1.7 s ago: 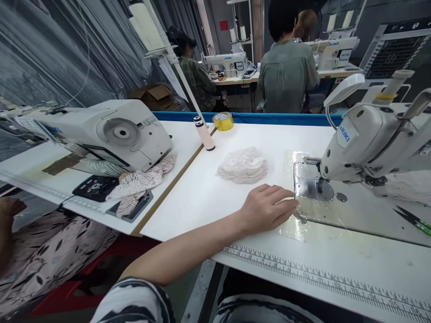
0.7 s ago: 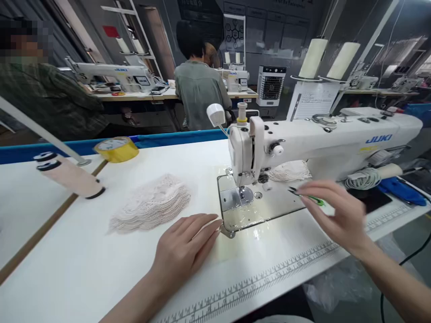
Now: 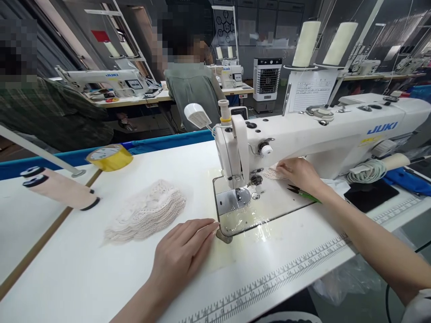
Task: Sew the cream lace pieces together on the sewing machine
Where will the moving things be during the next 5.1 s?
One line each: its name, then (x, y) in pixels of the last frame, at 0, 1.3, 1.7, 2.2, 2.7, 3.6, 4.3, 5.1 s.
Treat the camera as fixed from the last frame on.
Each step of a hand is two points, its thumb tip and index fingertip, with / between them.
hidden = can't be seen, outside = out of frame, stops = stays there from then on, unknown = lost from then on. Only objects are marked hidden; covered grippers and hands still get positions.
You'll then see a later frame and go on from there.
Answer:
cream lace piece: (274, 172) (239, 252) (238, 243) (238, 247) (242, 250) (248, 263) (251, 234) (248, 234)
left hand: (209, 235)/(219, 228) (245, 237)/(240, 219) (230, 223)/(230, 226) (232, 226)/(232, 226) (232, 233)/(243, 227) (238, 240)/(245, 244) (246, 235)/(249, 223) (245, 230)/(248, 217)
right hand: (281, 166)/(279, 171) (240, 230)/(241, 225) (248, 219)/(239, 214) (249, 223)/(245, 226) (255, 238)/(254, 243) (256, 236)/(259, 245) (247, 206)/(246, 205) (249, 214)/(245, 207)

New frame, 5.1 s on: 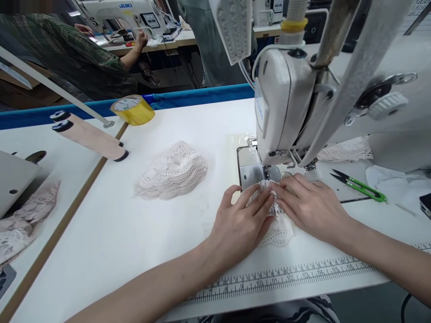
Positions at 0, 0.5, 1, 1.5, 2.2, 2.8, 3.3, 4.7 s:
cream lace piece: (275, 218) (275, 211) (275, 208) (274, 204) (267, 190) (273, 189) (272, 190) (263, 174)
left hand: (272, 213)/(277, 199) (273, 208)/(274, 192) (273, 205)/(274, 189) (273, 202)/(274, 186) (266, 226)/(260, 224) (269, 193)/(259, 202) (271, 210)/(271, 210) (262, 192)/(270, 183)
right hand: (279, 197)/(274, 187) (278, 190)/(274, 178) (280, 189)/(274, 175) (279, 188)/(272, 173) (289, 212)/(288, 217) (293, 183)/(286, 187) (286, 204)/(280, 208) (282, 184)/(274, 186)

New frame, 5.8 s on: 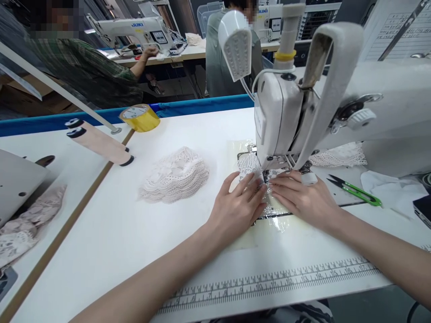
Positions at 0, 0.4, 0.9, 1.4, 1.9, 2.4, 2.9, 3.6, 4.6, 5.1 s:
cream lace piece: (256, 170) (256, 168) (254, 167) (255, 164) (261, 186) (255, 184) (265, 206) (272, 206) (270, 191) (273, 198)
left hand: (265, 201)/(269, 190) (265, 203)/(268, 192) (265, 200)/(270, 188) (265, 198)/(268, 184) (257, 196)/(258, 193) (256, 196)/(259, 176) (258, 196)/(266, 190) (279, 218)/(272, 193) (272, 227)/(270, 211) (262, 212)/(272, 200)
right hand: (278, 191)/(272, 189) (277, 195)/(272, 188) (275, 193)/(271, 180) (275, 193)/(270, 179) (285, 193)/(273, 189) (270, 212)/(260, 202) (276, 205)/(269, 200) (278, 193)/(275, 175) (279, 218)/(273, 204) (286, 205)/(273, 207)

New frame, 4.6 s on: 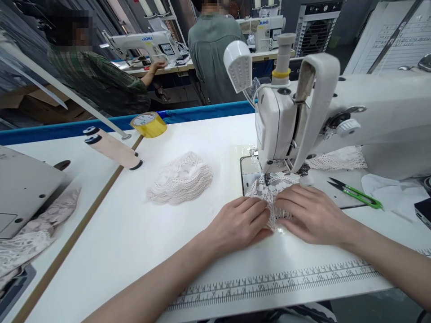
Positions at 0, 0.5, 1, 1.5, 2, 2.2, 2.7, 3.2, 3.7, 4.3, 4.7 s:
cream lace piece: (271, 193) (274, 199) (272, 198) (270, 196) (269, 186) (267, 183) (265, 181) (259, 175) (256, 166) (262, 234) (257, 221)
left hand: (273, 228)/(271, 212) (264, 214)/(273, 202) (264, 208)/(273, 199) (262, 201)/(269, 192) (266, 208)/(272, 198) (266, 205)/(270, 193) (269, 210)/(269, 195) (267, 200)/(267, 184) (264, 195)/(261, 177) (263, 210)/(258, 208) (258, 196)/(252, 199)
right hand: (280, 220)/(274, 206) (287, 207)/(274, 209) (286, 204)/(274, 205) (288, 196)/(273, 197) (284, 198)/(274, 197) (286, 194)/(274, 193) (279, 200)/(273, 195) (276, 194)/(271, 185) (280, 195)/(273, 186) (279, 202)/(271, 194) (273, 216)/(267, 212)

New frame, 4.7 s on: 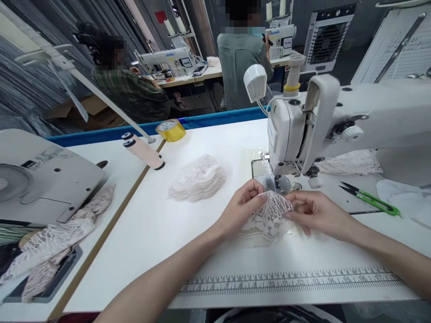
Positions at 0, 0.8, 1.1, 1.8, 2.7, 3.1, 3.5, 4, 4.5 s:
cream lace piece: (268, 218) (270, 219) (270, 219) (273, 220) (271, 221) (275, 230) (276, 221) (271, 202) (274, 196)
left hand: (269, 194)/(263, 198) (266, 202)/(269, 186) (276, 208)/(274, 204) (271, 212)/(263, 213) (269, 212)/(272, 220) (278, 220)/(286, 219) (277, 212)/(275, 208) (283, 217)/(287, 202) (279, 211)/(284, 195)
right hand: (284, 214)/(277, 211) (291, 207)/(300, 211) (286, 205)/(285, 202) (290, 211)/(284, 211) (292, 215)/(280, 216) (301, 231)/(287, 239) (287, 204)/(287, 210) (289, 192)/(283, 192) (296, 199)/(287, 195)

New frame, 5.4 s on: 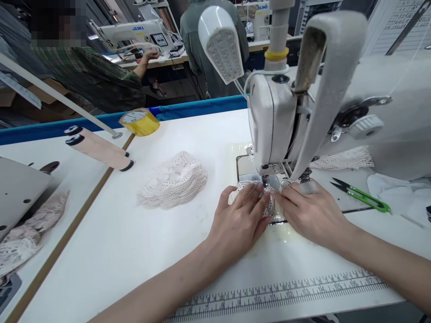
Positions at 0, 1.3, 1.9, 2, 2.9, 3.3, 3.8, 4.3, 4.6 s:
cream lace piece: (261, 196) (258, 193) (263, 192) (263, 192) (259, 190) (255, 191) (251, 188) (248, 188) (247, 188)
left hand: (270, 213)/(273, 193) (257, 221)/(263, 213) (247, 191)/(265, 190) (250, 189)/(265, 189) (262, 207)/(272, 200) (261, 211)/(269, 201) (259, 203)/(267, 193) (267, 218)/(271, 203) (266, 220)/(270, 204)
right hand: (285, 200)/(274, 192) (281, 202)/(272, 201) (277, 190)/(271, 188) (277, 191)/(270, 188) (277, 202)/(273, 203) (282, 203)/(273, 203) (287, 192)/(272, 194) (280, 205)/(271, 199) (278, 209)/(272, 202)

